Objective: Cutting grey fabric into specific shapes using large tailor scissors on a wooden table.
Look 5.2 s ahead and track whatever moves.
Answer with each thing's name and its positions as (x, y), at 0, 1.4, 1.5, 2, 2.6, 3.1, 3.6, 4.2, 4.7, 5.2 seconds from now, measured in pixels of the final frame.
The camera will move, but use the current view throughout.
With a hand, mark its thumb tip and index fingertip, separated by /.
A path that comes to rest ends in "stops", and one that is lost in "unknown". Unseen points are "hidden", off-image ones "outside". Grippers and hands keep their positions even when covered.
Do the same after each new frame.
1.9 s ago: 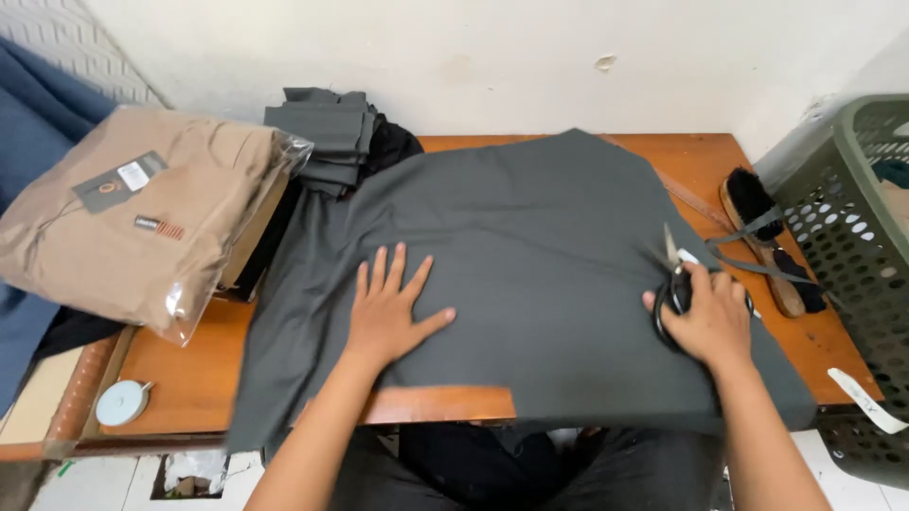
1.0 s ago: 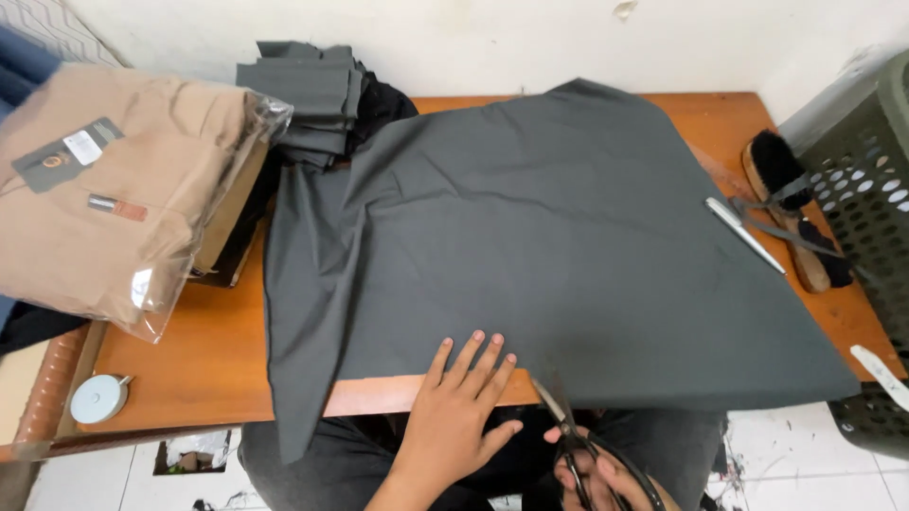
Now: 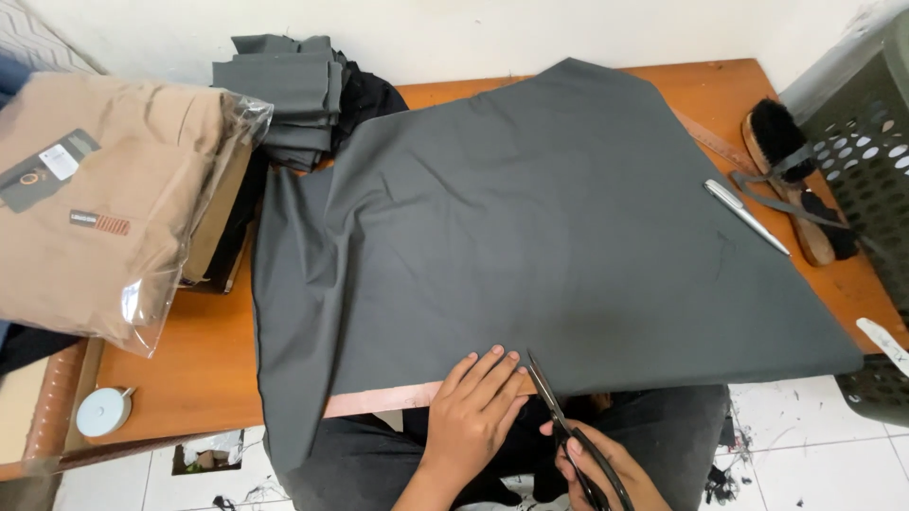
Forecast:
black tailor scissors: (564, 429) (560, 434) (561, 437) (558, 426) (554, 417) (560, 441) (547, 417) stops
large grey fabric sheet: (540, 241) (532, 238) (532, 240) (529, 243) (526, 248) (525, 253) (519, 257) (518, 261) stops
left hand: (522, 390)/(524, 369) (522, 389)/(522, 379) (523, 388)/(522, 380) (515, 391)/(524, 392) (510, 399)/(520, 403) (507, 406)/(520, 405) (504, 411)/(513, 410) (512, 430)/(518, 429) (506, 439)/(516, 435) (499, 461)/(498, 420)
right hand: (567, 433)/(538, 430) (559, 443)/(538, 453) (561, 444)/(537, 453) (552, 434)/(534, 449) (547, 415)/(528, 438) (561, 445)/(536, 466) (539, 414)/(523, 448) (541, 415)/(544, 493) (544, 419)/(542, 491) (539, 417)/(547, 462)

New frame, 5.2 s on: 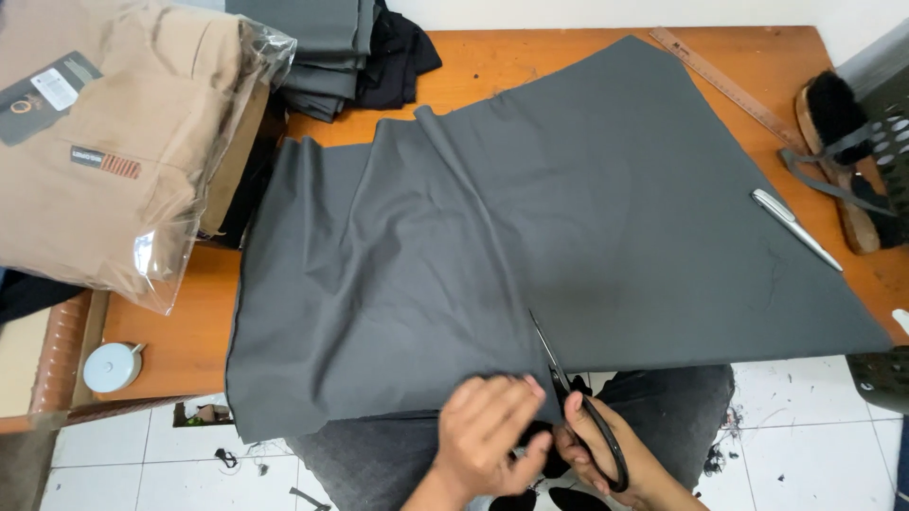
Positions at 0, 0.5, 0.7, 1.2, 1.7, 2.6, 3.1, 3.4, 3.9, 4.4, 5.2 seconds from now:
black tailor scissors: (571, 390) (566, 386) (565, 384) (559, 383) (558, 374) (555, 379) (551, 375) (552, 376) (556, 389) (549, 382) (538, 378)
large grey fabric sheet: (568, 231) (565, 231) (566, 233) (566, 232) (567, 232) (568, 232) (567, 230) (567, 231) (557, 234) (556, 233) (549, 237)
left hand: (546, 437)/(542, 394) (501, 367)/(444, 305) (499, 367)/(443, 305) (498, 367)/(433, 312) (523, 338)/(478, 272) (526, 354)/(472, 293) (529, 354)/(469, 289) (528, 359)/(469, 292) (507, 360)/(468, 298) (496, 345)/(450, 291) (497, 356)/(446, 300)
right hand: (569, 391)/(573, 435) (564, 378)/(577, 444) (562, 377)/(579, 440) (557, 378)/(570, 451) (554, 364)/(525, 413) (555, 369)/(536, 412) (547, 363)/(526, 412) (552, 366)/(529, 418) (553, 382)/(535, 430) (544, 380)/(535, 423) (531, 371)/(526, 420)

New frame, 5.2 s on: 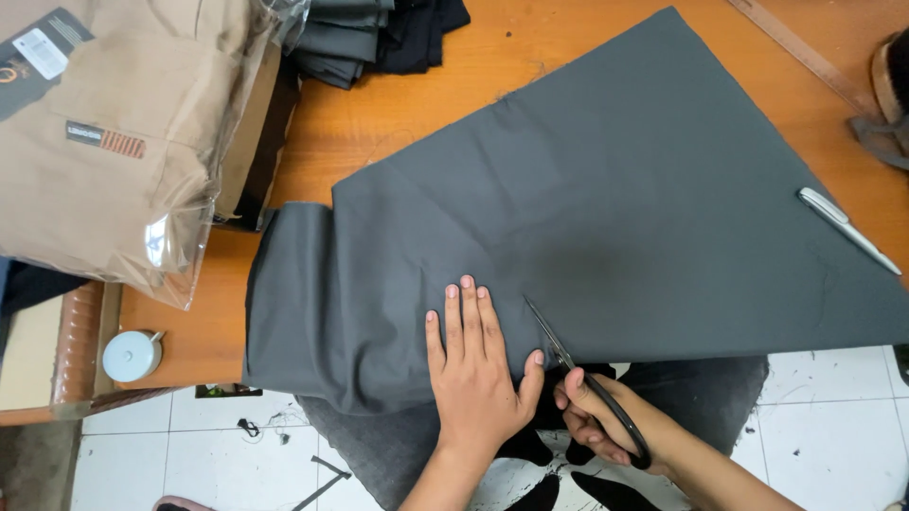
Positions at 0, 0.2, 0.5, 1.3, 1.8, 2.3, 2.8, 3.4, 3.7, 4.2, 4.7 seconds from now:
black tailor scissors: (577, 370) (581, 383) (587, 397) (586, 404) (556, 372) (566, 391) (547, 371) (566, 396) (548, 381) (549, 381) (549, 389)
large grey fabric sheet: (599, 223) (600, 223) (597, 231) (594, 235) (592, 239) (589, 244) (589, 249) (589, 266) stops
left hand: (538, 352)/(482, 290) (540, 360)/(484, 298) (547, 380)/(484, 317) (522, 350)/(461, 293) (522, 354)/(460, 296) (520, 367)/(462, 312) (520, 370)/(461, 316) (502, 380)/(464, 325) (491, 356)/(440, 305) stops
right hand: (571, 364)/(562, 412) (580, 382)/(569, 425) (586, 391)/(575, 438) (589, 395)/(569, 441) (554, 363)/(546, 412) (562, 381)/(552, 433) (541, 360)/(542, 412) (556, 383)/(552, 437) (540, 368)/(539, 422) (539, 369)/(538, 421) (541, 380)/(543, 430)

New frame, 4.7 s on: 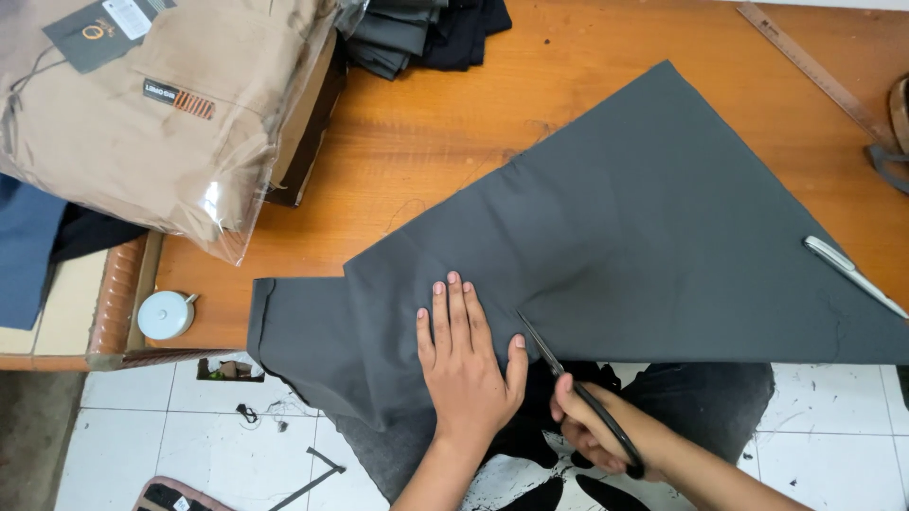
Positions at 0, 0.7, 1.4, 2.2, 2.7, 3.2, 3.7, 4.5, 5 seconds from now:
black tailor scissors: (567, 379) (556, 375) (564, 389) (545, 368) (532, 357) (528, 354) (686, 278) (743, 307) (619, 349)
large grey fabric sheet: (615, 255) (613, 263) (612, 264) (609, 266) (607, 264) (605, 269) (616, 268) (687, 259) (685, 255)
left hand: (516, 335)/(468, 285) (517, 352)/(462, 306) (516, 353)/(455, 305) (512, 355)/(456, 306) (512, 354)/(453, 307) (503, 357)/(451, 307) (497, 353)/(454, 302) (576, 343)/(518, 290) (546, 340)/(516, 292)
right hand: (560, 369)/(557, 420) (554, 361)/(544, 420) (561, 375)/(550, 432) (539, 353)/(534, 412) (524, 348)/(528, 396) (516, 345)/(520, 395) (660, 296)/(704, 268) (779, 289)/(671, 312) (610, 327)/(598, 379)

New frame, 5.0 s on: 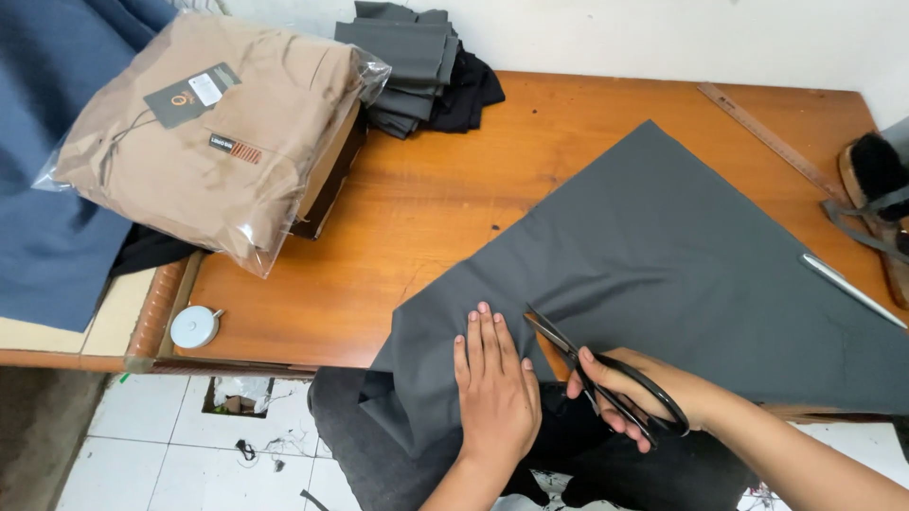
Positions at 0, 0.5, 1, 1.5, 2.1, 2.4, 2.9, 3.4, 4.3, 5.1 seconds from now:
black tailor scissors: (589, 369) (596, 368) (568, 348) (563, 347) (552, 338) (547, 333) (540, 324) (533, 312) (520, 299) (544, 254)
left hand: (525, 361)/(499, 315) (518, 358)/(495, 314) (516, 359)/(496, 315) (515, 360)/(494, 316) (512, 359)/(494, 316) (512, 360)/(494, 316) (511, 362)/(495, 315) (514, 363)/(497, 316) (513, 364)/(500, 318) (496, 350)/(464, 298)
right hand: (579, 347)/(573, 399) (587, 346)/(586, 405) (552, 324)/(556, 382) (550, 325)/(555, 379) (542, 313)/(551, 373) (540, 309)/(541, 368) (530, 303)/(535, 364) (523, 293)/(529, 352) (505, 271)/(530, 340) (546, 245)/(514, 279)

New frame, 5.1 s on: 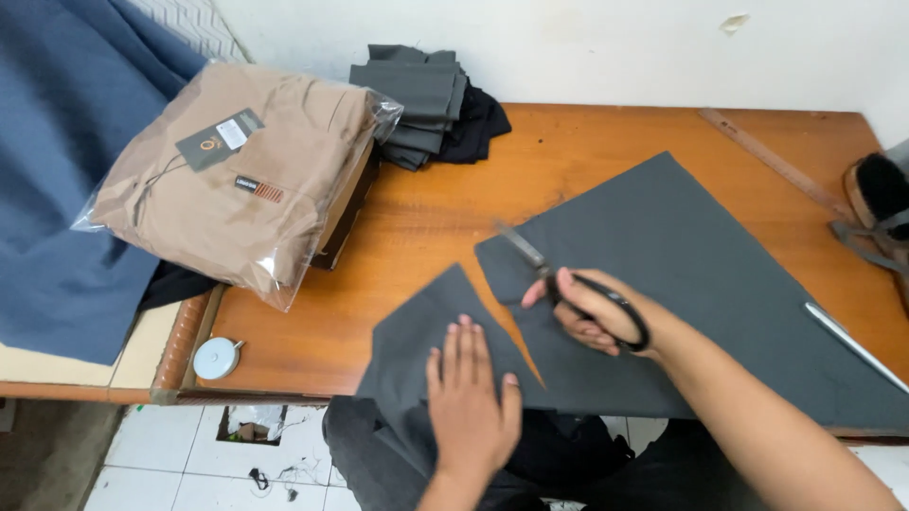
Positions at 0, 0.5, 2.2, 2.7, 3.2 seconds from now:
black tailor scissors: (557, 284) (706, 320) (810, 470) (850, 481) (889, 491)
grey fabric offcut: (426, 355) (425, 334) (409, 372) outside outside
left hand: (511, 378)/(479, 327) (497, 266)/(493, 226) (410, 361)/(398, 360) outside (702, 388)/(692, 315)
right hand: (559, 276)/(528, 308) (685, 345)/(698, 306) (799, 502)/(796, 437) unknown

